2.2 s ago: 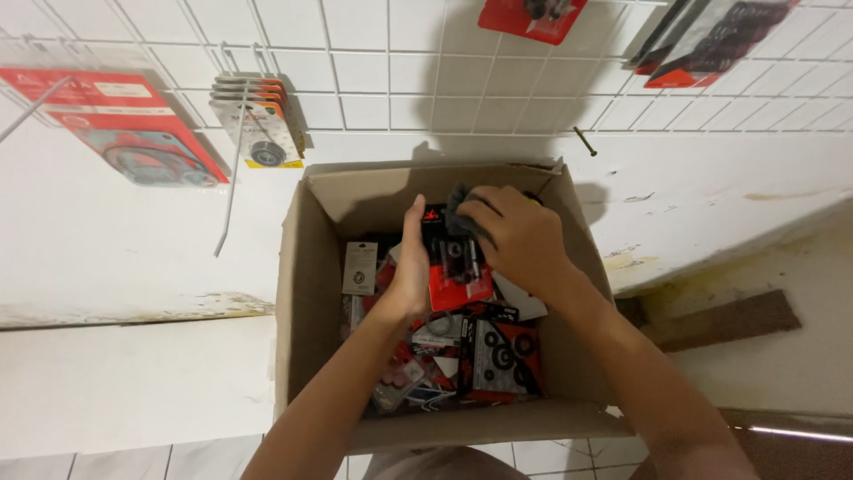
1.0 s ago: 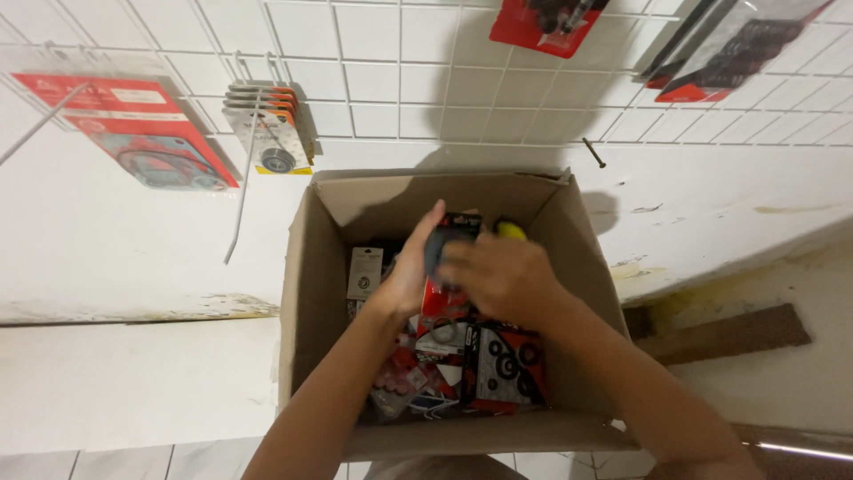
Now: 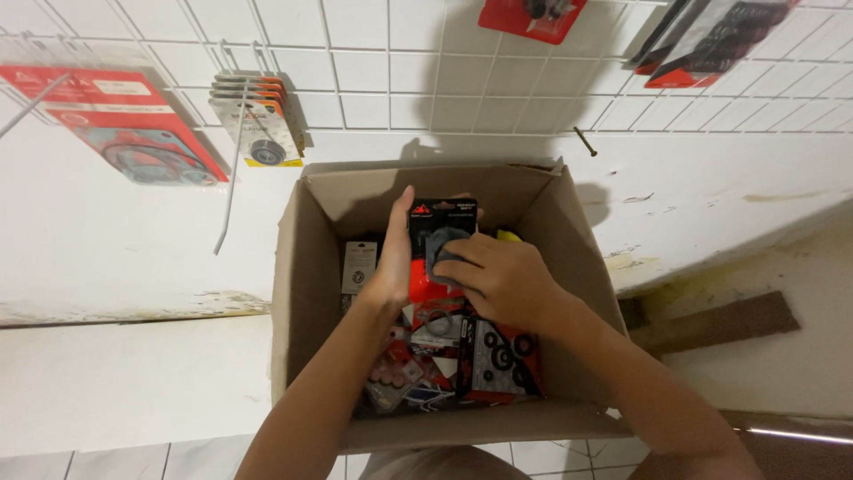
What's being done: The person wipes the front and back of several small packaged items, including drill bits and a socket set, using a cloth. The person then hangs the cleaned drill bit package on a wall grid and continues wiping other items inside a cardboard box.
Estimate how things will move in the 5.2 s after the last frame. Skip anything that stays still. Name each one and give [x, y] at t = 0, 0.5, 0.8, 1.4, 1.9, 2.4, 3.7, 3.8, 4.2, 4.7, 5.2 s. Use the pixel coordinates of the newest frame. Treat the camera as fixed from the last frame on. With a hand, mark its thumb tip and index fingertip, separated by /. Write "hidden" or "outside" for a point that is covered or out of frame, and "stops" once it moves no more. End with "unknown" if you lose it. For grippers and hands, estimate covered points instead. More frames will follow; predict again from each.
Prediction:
red and black blister pack: [441, 249] [444, 246] [450, 256] [451, 256] [435, 243] [416, 226] [425, 234] [437, 242] [438, 248] [440, 259] [453, 264]
gray and yellow cloth: [448, 255] [468, 220] [454, 224] [460, 224] [468, 216] [469, 253] [460, 251] [448, 249] [448, 250] [433, 247] [459, 233]
left hand: [408, 168]/[464, 196] [403, 183]/[441, 204] [423, 173]/[418, 191] [429, 177]/[420, 189] [392, 173]/[412, 187] [355, 166]/[421, 165] [369, 179]/[416, 175] [397, 173]/[402, 189] [398, 181]/[396, 200] [416, 208]/[421, 217] [426, 197]/[464, 215]
right hand: [460, 269]/[437, 266] [486, 230]/[471, 211] [472, 235]/[454, 220] [474, 236]/[460, 218] [477, 230]/[463, 220] [462, 251]/[464, 240] [452, 256]/[445, 219] [451, 251]/[441, 223] [460, 260]/[446, 248] [454, 261]/[431, 259] [463, 242]/[453, 223]

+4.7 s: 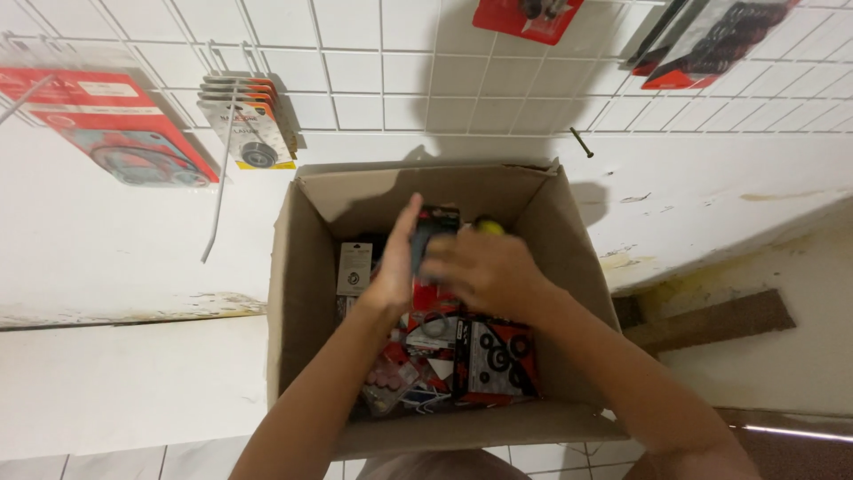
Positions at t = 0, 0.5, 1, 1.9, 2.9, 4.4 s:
gray and yellow cloth: [429, 248] [455, 233] [453, 248] [452, 235] [466, 224] [433, 278]
left hand: [412, 208]/[418, 217] [422, 197]/[460, 215] [407, 187]/[409, 204] [416, 177]/[406, 195] [412, 185]/[413, 197] [409, 193]/[448, 214]
right hand: [450, 261]/[427, 260] [459, 242]/[448, 223] [462, 261]/[450, 246] [459, 243]/[449, 228] [465, 236]/[464, 223] [442, 302]/[416, 306]

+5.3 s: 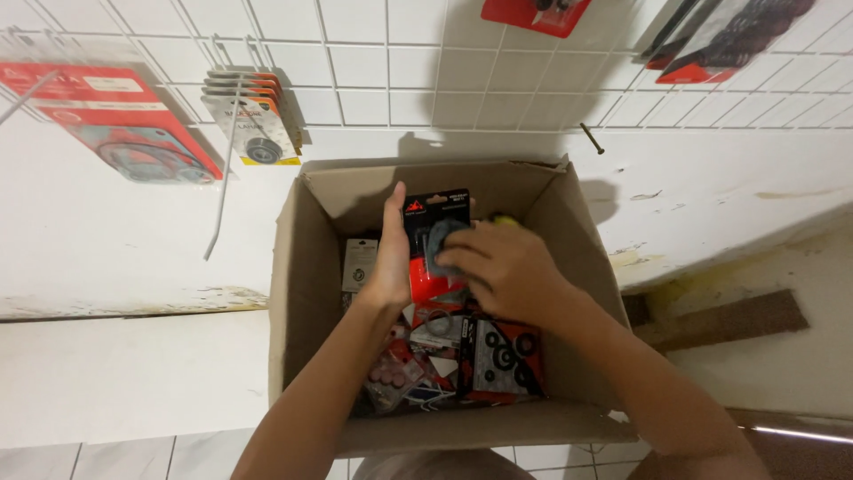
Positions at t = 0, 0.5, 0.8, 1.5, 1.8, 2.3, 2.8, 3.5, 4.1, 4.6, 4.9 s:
red and black blister pack: [437, 247] [438, 257] [441, 252] [432, 244] [417, 235] [407, 232] [407, 224] [454, 264] [448, 262] [454, 268] [440, 255]
gray and yellow cloth: [446, 249] [452, 248] [473, 239] [474, 232] [472, 245] [464, 252] [443, 280] [464, 229] [459, 252] [473, 227] [481, 220]
left hand: [399, 178]/[452, 199] [403, 187]/[451, 209] [396, 188]/[438, 204] [378, 189]/[425, 195] [359, 189]/[417, 182] [337, 205]/[391, 184] [335, 191]/[392, 182] [421, 181]/[445, 209] [413, 194]/[421, 223] [424, 192]/[430, 219] [399, 183]/[433, 204]
right hand: [467, 260]/[445, 256] [456, 261]/[445, 247] [472, 248]/[466, 229] [467, 231]/[464, 215] [465, 241]/[460, 227] [461, 258]/[458, 237] [436, 288]/[436, 270] [485, 244]/[465, 228] [476, 264]/[455, 247] [486, 237]/[466, 215] [489, 226]/[473, 210]

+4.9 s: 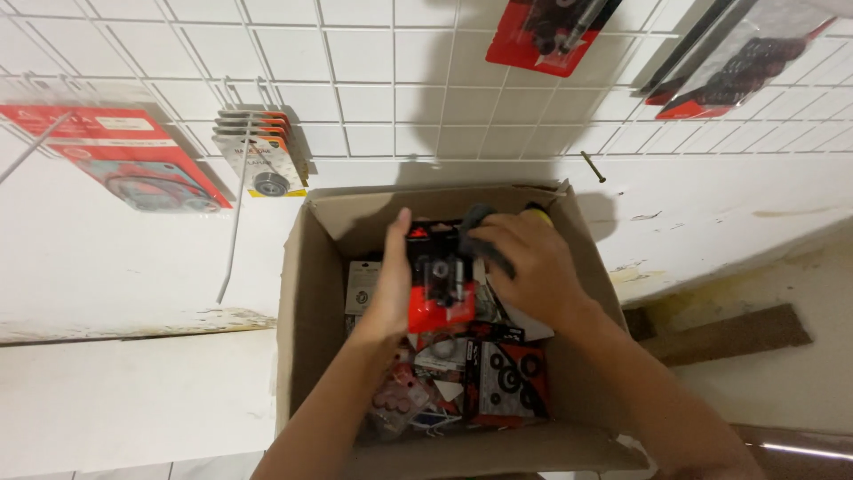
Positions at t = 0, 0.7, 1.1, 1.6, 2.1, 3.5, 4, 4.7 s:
red and black blister pack: [440, 275] [453, 294] [451, 295] [440, 282] [436, 270] [452, 233] [439, 243] [443, 263]
gray and yellow cloth: [480, 240] [453, 263] [451, 263] [455, 254] [483, 239] [496, 266] [468, 274] [461, 251]
left hand: [398, 206]/[432, 224] [427, 220]/[442, 233] [423, 217]/[434, 229] [418, 195]/[410, 211] [391, 205]/[397, 217] [470, 248]/[443, 250] [427, 225]/[420, 216] [433, 247]/[453, 235]
right hand: [488, 245]/[472, 230] [451, 271]/[436, 258] [449, 277]/[434, 260] [457, 262]/[446, 244] [487, 247]/[476, 228] [472, 233]/[477, 213] [455, 263]/[456, 234] [456, 271]/[441, 243]

